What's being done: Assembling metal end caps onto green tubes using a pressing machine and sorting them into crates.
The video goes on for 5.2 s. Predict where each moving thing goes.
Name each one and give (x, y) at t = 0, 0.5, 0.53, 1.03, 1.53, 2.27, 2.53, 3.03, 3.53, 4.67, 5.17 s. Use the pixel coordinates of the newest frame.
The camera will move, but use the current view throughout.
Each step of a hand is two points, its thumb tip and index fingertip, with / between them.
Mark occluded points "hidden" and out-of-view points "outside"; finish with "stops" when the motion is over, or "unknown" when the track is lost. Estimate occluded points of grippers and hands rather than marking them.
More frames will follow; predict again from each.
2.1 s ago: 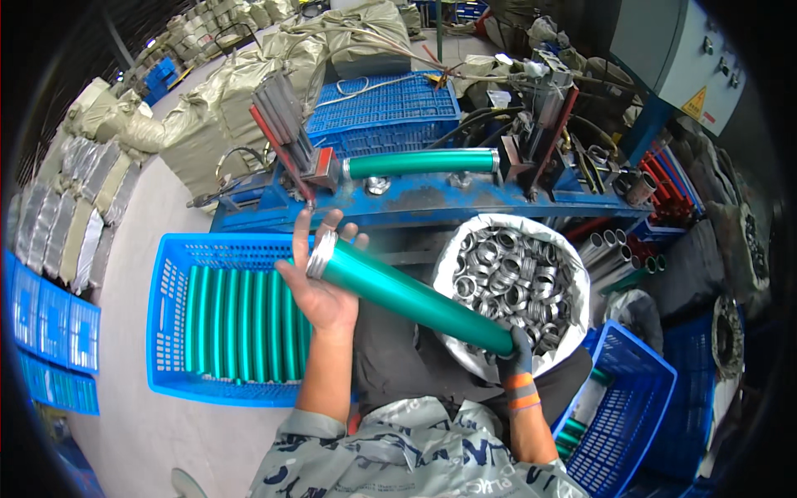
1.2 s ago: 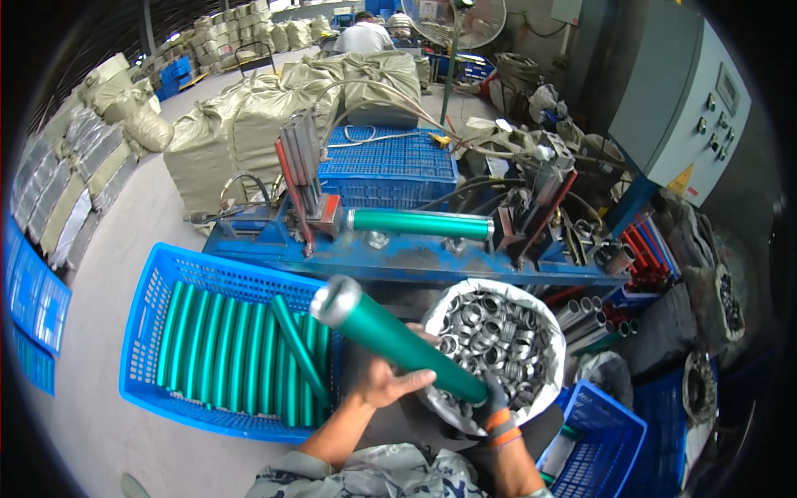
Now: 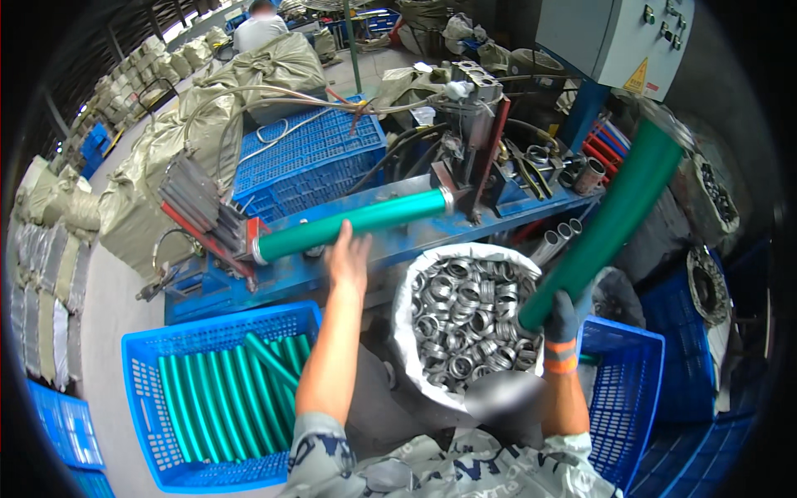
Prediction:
green tube: (613, 224) (628, 292) (628, 293) (641, 393) (576, 384) hidden hidden hidden hidden hidden hidden
green tube: (354, 223) (348, 213) (347, 214) (318, 198) (352, 210) stops
green tube: (274, 362) (274, 362) (274, 362) (274, 362) (274, 362) (274, 362) (274, 362) (278, 383) (281, 349) (410, 431) (418, 424)
metal end cap: hidden hidden hidden hidden hidden hidden hidden hidden hidden (488, 385) (483, 363)
left hand: (345, 227)/(343, 223) (345, 208)/(346, 215) (345, 208)/(347, 215) (335, 214)/(348, 218) (301, 307)/(294, 306) (307, 416)/(281, 411) (321, 415)/(298, 418) (315, 391)/(300, 391) (309, 381)/(292, 364) (377, 433)/(388, 401) (388, 427)/(392, 395)
right hand: (557, 292)/(568, 263) (587, 360)/(589, 331) (588, 361)/(589, 332) (610, 415)/(614, 410) (565, 378)/(557, 389) (599, 351)/(594, 346) (563, 330)/(549, 321) (452, 375)/(453, 361) (478, 371)/(482, 363) (474, 402)/(485, 353) (492, 369)/(498, 327)

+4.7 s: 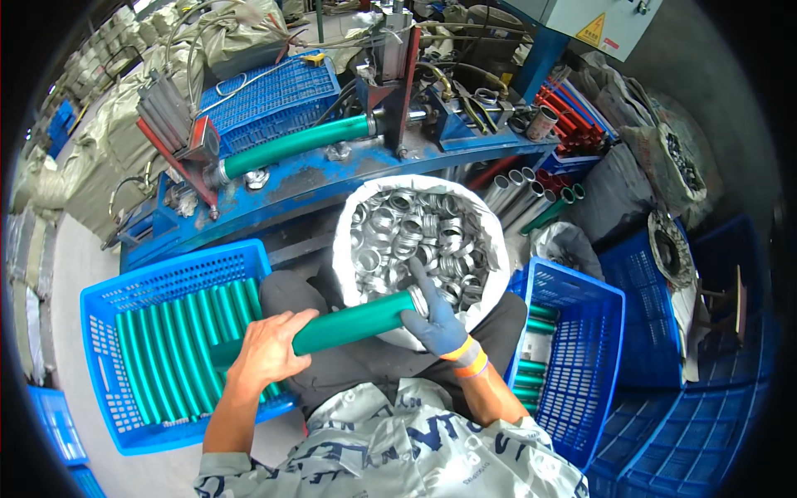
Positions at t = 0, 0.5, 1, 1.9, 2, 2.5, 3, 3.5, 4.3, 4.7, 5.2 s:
green tube: (296, 142) (296, 142) (296, 142) (296, 142) (296, 142) (296, 142) (304, 140) (431, 62) (619, 316) (551, 355) (522, 336)
green tube: (321, 331) (330, 322) (282, 305) (311, 309) (308, 310) (280, 295) (234, 293) (292, 198) (298, 145) (289, 140) (295, 142)
metal end cap: (418, 300) (415, 281) (154, 285) (189, 321) (188, 320) (176, 320) (158, 337) (197, 216) (221, 170) stops
metal end cap: hidden hidden hidden (416, 294) (413, 294) (377, 272) (306, 246) (387, 175) (373, 122) stops
left hand: (304, 353)/(314, 316) (315, 346)/(317, 308) (264, 307)/(263, 282) (278, 314)/(283, 300) (279, 313)/(282, 300) (251, 309)/(257, 289) (217, 322)/(229, 305) (284, 206)/(289, 198) (295, 138)/(299, 148) (274, 151)/(277, 156) (247, 292)/(246, 300)
right hand: (404, 318)/(415, 265) (426, 288)/(432, 244) (422, 324)/(419, 302) (417, 312)/(419, 267) (415, 315)/(414, 271) (383, 294)/(381, 242) (333, 140)/(328, 112) (424, 145)/(444, 102) (589, 341)/(604, 332) (537, 347)/(535, 355) (506, 331)/(516, 336)

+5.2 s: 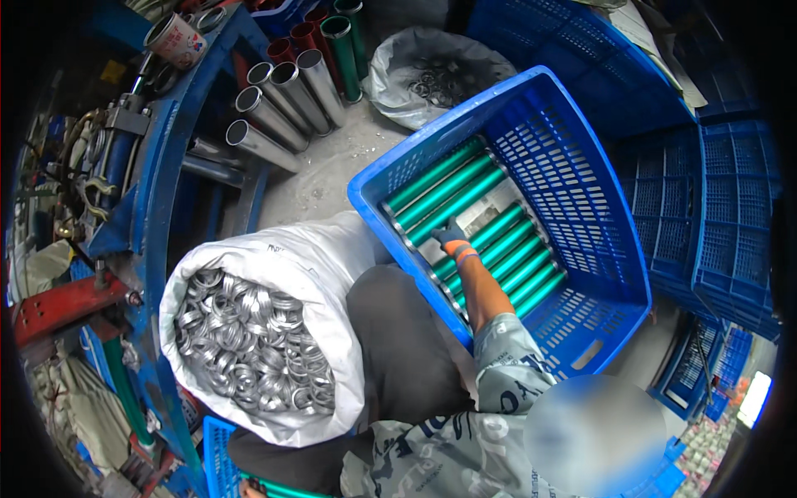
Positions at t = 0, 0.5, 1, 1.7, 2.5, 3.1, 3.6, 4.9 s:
green tube: hidden hidden (286, 475) outside outside outside outside outside
metal end cap: hidden hidden hidden hidden (263, 473) (269, 489) outside outside
left hand: (242, 474)/(248, 477) (309, 477)/(305, 488) (304, 471)/(300, 487) outside outside outside outside outside
right hand: (434, 226)/(449, 217) (424, 181)/(421, 169) (285, 357)/(246, 330) (266, 394)/(263, 371) (256, 472)/(234, 451) outside/(231, 465) (291, 436)/(276, 426) (266, 497)/(221, 454)

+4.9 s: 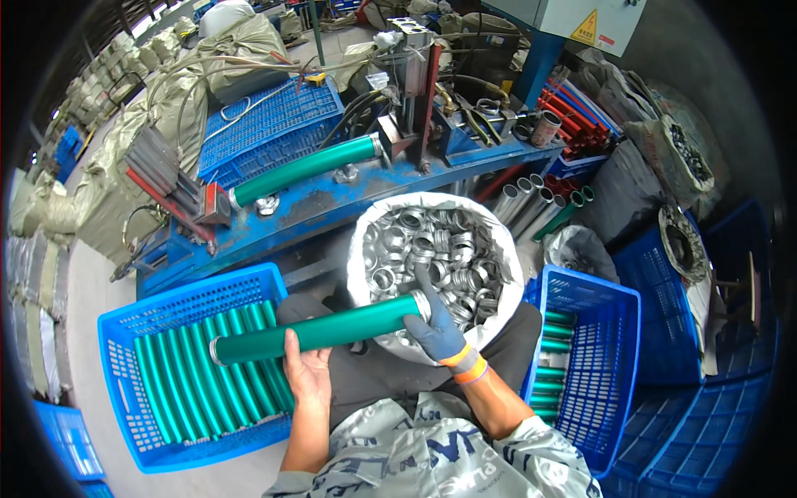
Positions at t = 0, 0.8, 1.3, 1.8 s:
green tube: (305, 168) (305, 168) (312, 167) (566, 158)
green tube: (321, 331) (284, 311) (261, 318) (300, 176)
metal end cap: (233, 199) (233, 199) (248, 193) (606, 55)
metal end cap: (215, 351) (201, 344) (180, 360) (210, 212)
metal end cap: (421, 306) (361, 276) (349, 272) (392, 145)
left hand: (287, 334)/(301, 322) (241, 324)/(265, 310) (244, 335)/(249, 325) (292, 176)/(294, 173)
right hand: (404, 321)/(423, 270) (385, 231)/(397, 193) (351, 148)/(349, 137) (501, 254)/(515, 215)

